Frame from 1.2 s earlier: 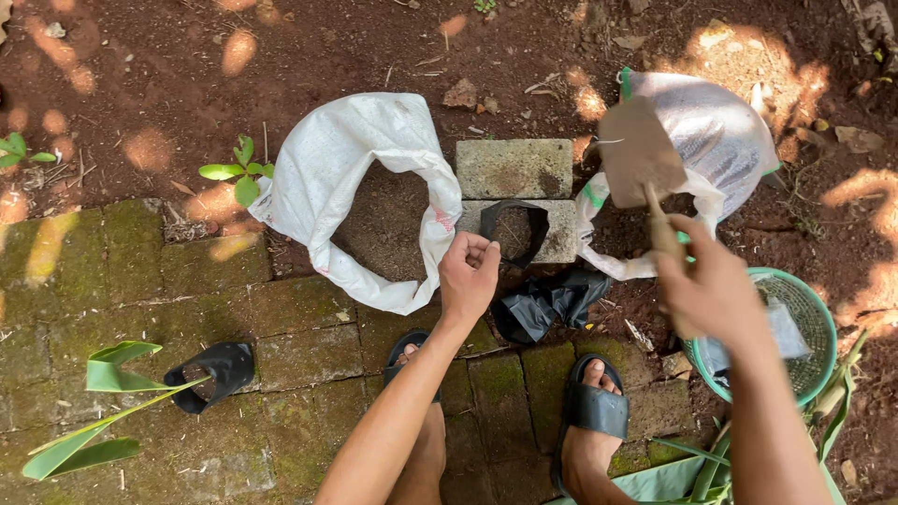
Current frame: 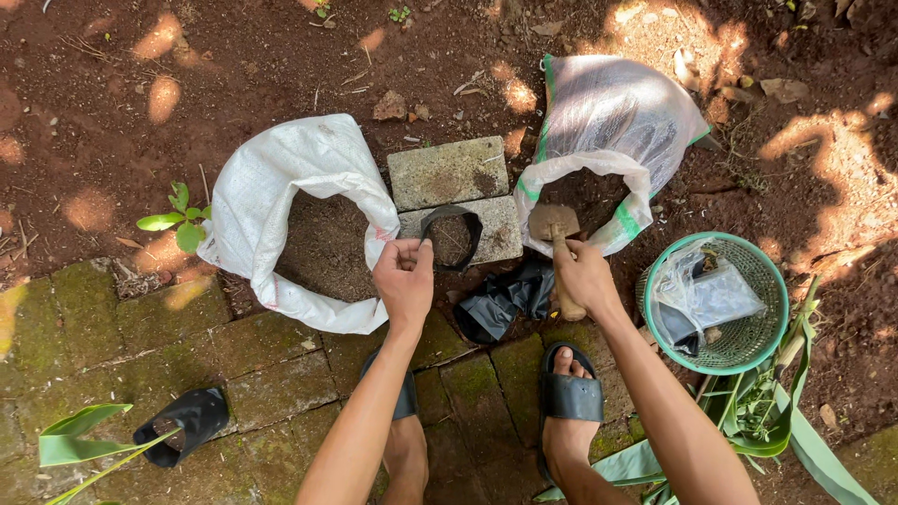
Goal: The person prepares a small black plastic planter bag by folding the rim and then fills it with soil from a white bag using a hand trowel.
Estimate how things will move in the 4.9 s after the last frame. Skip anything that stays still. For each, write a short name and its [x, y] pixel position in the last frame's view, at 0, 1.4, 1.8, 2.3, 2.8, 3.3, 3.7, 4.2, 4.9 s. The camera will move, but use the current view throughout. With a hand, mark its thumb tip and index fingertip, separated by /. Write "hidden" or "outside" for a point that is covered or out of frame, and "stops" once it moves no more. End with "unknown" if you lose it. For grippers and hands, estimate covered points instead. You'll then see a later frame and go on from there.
hand trowel with wooden handle: [557, 244] [585, 264] [555, 285] [512, 292] [473, 259] [533, 255] [521, 171] [489, 170] [470, 191]
right hand: [556, 243]/[559, 244] [596, 299]/[591, 277] [589, 341]/[578, 318] [543, 333]/[545, 328] [488, 275]/[516, 282] [563, 276]/[586, 295] [527, 217]/[539, 222] [432, 225]/[457, 206] [430, 226]/[446, 207]

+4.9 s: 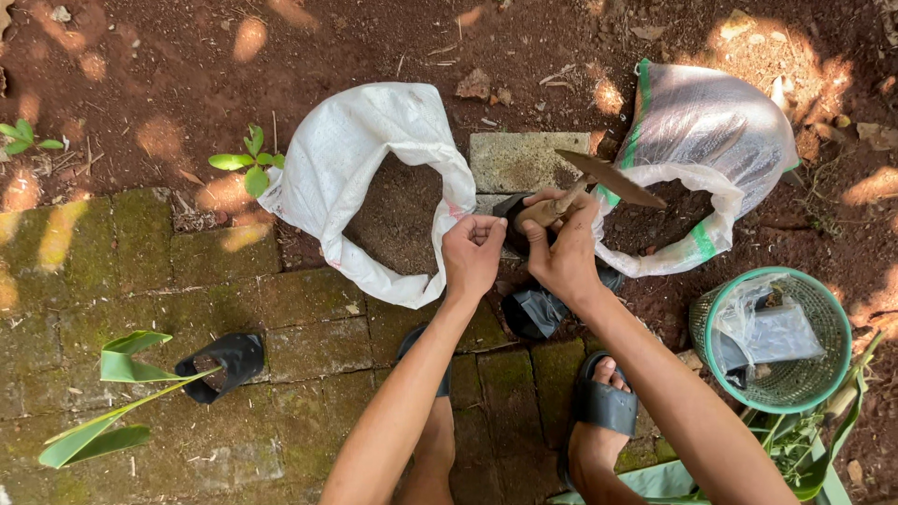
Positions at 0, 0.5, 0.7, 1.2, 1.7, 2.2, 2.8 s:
hand trowel with wooden handle: [582, 187] [576, 199] [584, 204] [566, 227] [598, 212] [618, 281] [651, 229]
left hand: [501, 221]/[501, 224] [500, 221]/[500, 223] [500, 223]/[500, 224] [501, 221]/[501, 222] [499, 224]/[499, 225] [513, 241]/[507, 245] [629, 297]/[620, 289]
right hand: [530, 215]/[554, 199] [525, 210]/[550, 196] [531, 220]/[555, 204] [512, 233]/[535, 228] [539, 224]/[580, 209] [588, 321]/[602, 305] [613, 262]/[635, 241]

